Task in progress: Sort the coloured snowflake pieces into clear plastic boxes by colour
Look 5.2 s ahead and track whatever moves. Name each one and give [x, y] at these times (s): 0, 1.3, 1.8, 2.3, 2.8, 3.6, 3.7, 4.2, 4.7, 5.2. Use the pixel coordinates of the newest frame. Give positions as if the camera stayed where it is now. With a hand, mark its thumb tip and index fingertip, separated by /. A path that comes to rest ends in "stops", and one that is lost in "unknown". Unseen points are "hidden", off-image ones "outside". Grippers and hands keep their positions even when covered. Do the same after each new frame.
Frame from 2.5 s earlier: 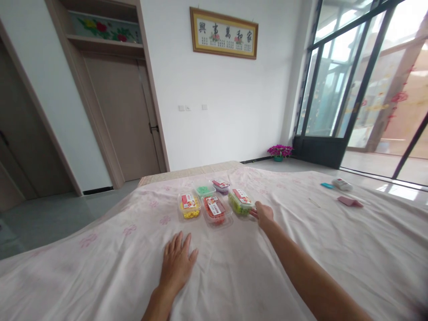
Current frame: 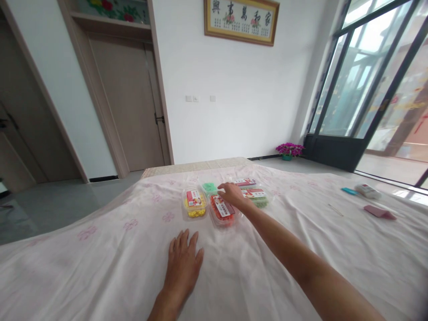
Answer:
clear plastic box for orange pieces: [223, 211] [222, 210] [216, 206] [216, 198] [221, 201] stops
clear labelled lid of the orange box: [222, 206] [222, 205] [216, 201] [216, 193] [221, 196] stops
bunch of orange snowflake pieces: [223, 213] [222, 212] [216, 208] [215, 200] [220, 204] stops
left hand: [199, 249]/[197, 234] [199, 248]/[197, 233] [199, 248]/[197, 233] [199, 248]/[198, 233] [199, 248]/[198, 233] [190, 218]/[179, 201] [193, 217]/[183, 199] [185, 225]/[174, 210] [151, 263]/[150, 244] [127, 269]/[125, 254]
right hand: [221, 192]/[220, 188] [216, 202]/[219, 192] [224, 219]/[210, 203] [217, 193]/[214, 186] [212, 189]/[213, 189] [265, 199]/[269, 193] [263, 200]/[266, 192] [278, 203]/[278, 198] [258, 228]/[258, 220] [260, 227]/[259, 222]

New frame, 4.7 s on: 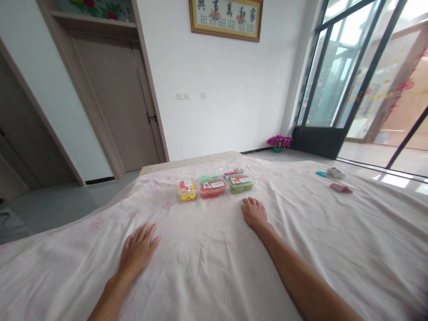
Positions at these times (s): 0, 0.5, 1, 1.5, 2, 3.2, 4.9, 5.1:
clear plastic box for lime-green pieces: [240, 185] [240, 185] [240, 185] [240, 185] [240, 185] [240, 185] [179, 227] [179, 226]
clear labelled lid of the lime-green box: [240, 179] [240, 179] [240, 179] [240, 179] [240, 179] [241, 180] [179, 220] [179, 218]
bunch of lime-green snowflake pieces: [240, 187] [240, 187] [240, 187] [240, 187] [240, 187] [239, 188] [179, 229] [178, 228]
left hand: [156, 239]/[154, 226] [136, 245]/[133, 234] [136, 244]/[133, 235] [136, 245]/[133, 235] [136, 245]/[135, 234] [137, 245]/[138, 234] [176, 236]/[157, 213] [173, 236]/[161, 210]
right hand: [243, 206]/[243, 201] [244, 205]/[244, 202] [244, 205]/[244, 201] [245, 207]/[243, 202] [245, 207]/[242, 203] [243, 193]/[238, 186] [206, 222]/[201, 211] [201, 225]/[194, 214]

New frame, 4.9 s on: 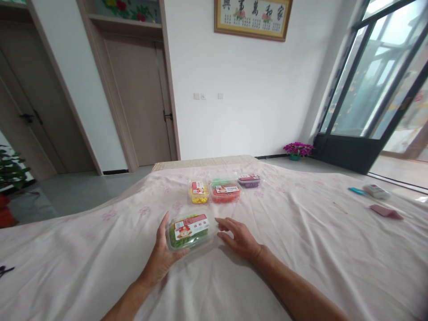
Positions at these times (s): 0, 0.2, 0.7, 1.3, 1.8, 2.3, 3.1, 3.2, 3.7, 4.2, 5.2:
clear plastic box for lime-green pieces: [191, 235] [190, 233] [194, 231] [198, 223] [199, 220] [200, 217] [200, 217] [200, 217] [202, 226] [198, 225] [169, 203]
clear labelled lid of the lime-green box: [191, 226] [191, 224] [195, 222] [199, 215] [200, 213] [202, 212] [202, 211] [202, 212] [218, 204] [224, 198] [226, 201]
bunch of lime-green snowflake pieces: [189, 236] [189, 235] [192, 232] [196, 225] [197, 222] [197, 218] [198, 218] [198, 218] [201, 222] [198, 219] [211, 240]
left hand: [187, 245]/[168, 215] [185, 247]/[173, 213] [180, 233]/[169, 214] [186, 225]/[182, 215] [188, 230]/[186, 217] unknown
right hand: [220, 234]/[215, 220] [215, 237]/[208, 222] [209, 239]/[207, 241] [198, 244]/[199, 238] [194, 241]/[199, 238] [199, 231]/[203, 237] [202, 229]/[201, 235] [202, 230]/[200, 235] [218, 207]/[214, 209] [244, 197]/[240, 200] [244, 199]/[241, 201]

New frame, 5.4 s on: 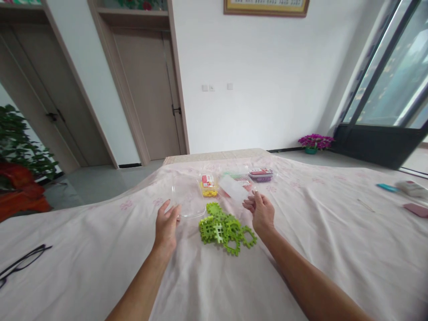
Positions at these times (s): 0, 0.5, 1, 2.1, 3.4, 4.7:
clear plastic box for lime-green pieces: [188, 198] [207, 220] [191, 222] [136, 215] stops
clear labelled lid of the lime-green box: [234, 189] [216, 205] [195, 206] [135, 205] stops
clear plastic box for orange pieces: [237, 187] [237, 187] [237, 187] [237, 187] [220, 210] [209, 218]
clear labelled lid of the orange box: [239, 182] [239, 182] [239, 182] [239, 182] [221, 203] [209, 208]
bunch of orange snowflake pieces: [239, 189] [239, 189] [239, 189] [239, 189] [220, 210] [209, 219]
left hand: [181, 205]/[171, 200] [187, 208]/[186, 205] [177, 207]/[179, 207] [114, 209]/[106, 203] [221, 231]/[206, 204] [217, 229]/[208, 209]
right hand: [255, 191]/[253, 195] [237, 191]/[236, 195] [239, 192]/[235, 192] [255, 199]/[259, 186] [227, 205]/[225, 204] [221, 212]/[220, 215]

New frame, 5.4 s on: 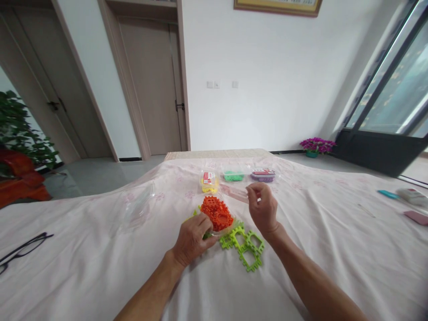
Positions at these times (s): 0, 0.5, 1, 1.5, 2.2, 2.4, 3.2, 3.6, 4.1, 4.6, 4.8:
clear plastic box for orange pieces: [217, 217] [216, 211] [216, 216] [219, 216] [220, 215] [213, 210] [122, 192] [124, 199] [127, 202] stops
clear labelled lid of the orange box: [235, 193] [248, 192] [251, 188] [258, 179] [239, 195] [220, 190] [128, 180] [129, 186] stops
left hand: [217, 232]/[210, 234] [199, 208]/[200, 217] [191, 203]/[194, 210] [221, 222]/[218, 227] [219, 224]/[216, 227] [207, 216]/[206, 219] [107, 204]/[105, 207] [107, 208]/[106, 211] [107, 210]/[107, 214] [110, 214]/[114, 208] [108, 217]/[111, 215]
right hand: [247, 191]/[247, 192] [264, 181]/[266, 184] [269, 178]/[270, 182] [290, 167]/[291, 174] [269, 170]/[257, 173] [267, 171]/[254, 173] [166, 205]/[157, 188] [153, 205]/[143, 192] [153, 196]/[144, 184] [155, 198]/[153, 179] [158, 200]/[159, 180]

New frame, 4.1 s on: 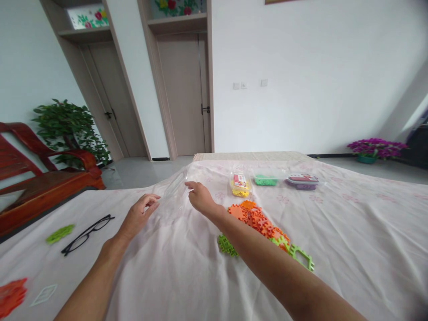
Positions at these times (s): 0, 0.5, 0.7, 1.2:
right hand: [192, 195]/[184, 183] [194, 197]/[191, 180] [196, 199]/[196, 181] [198, 204]/[194, 184]

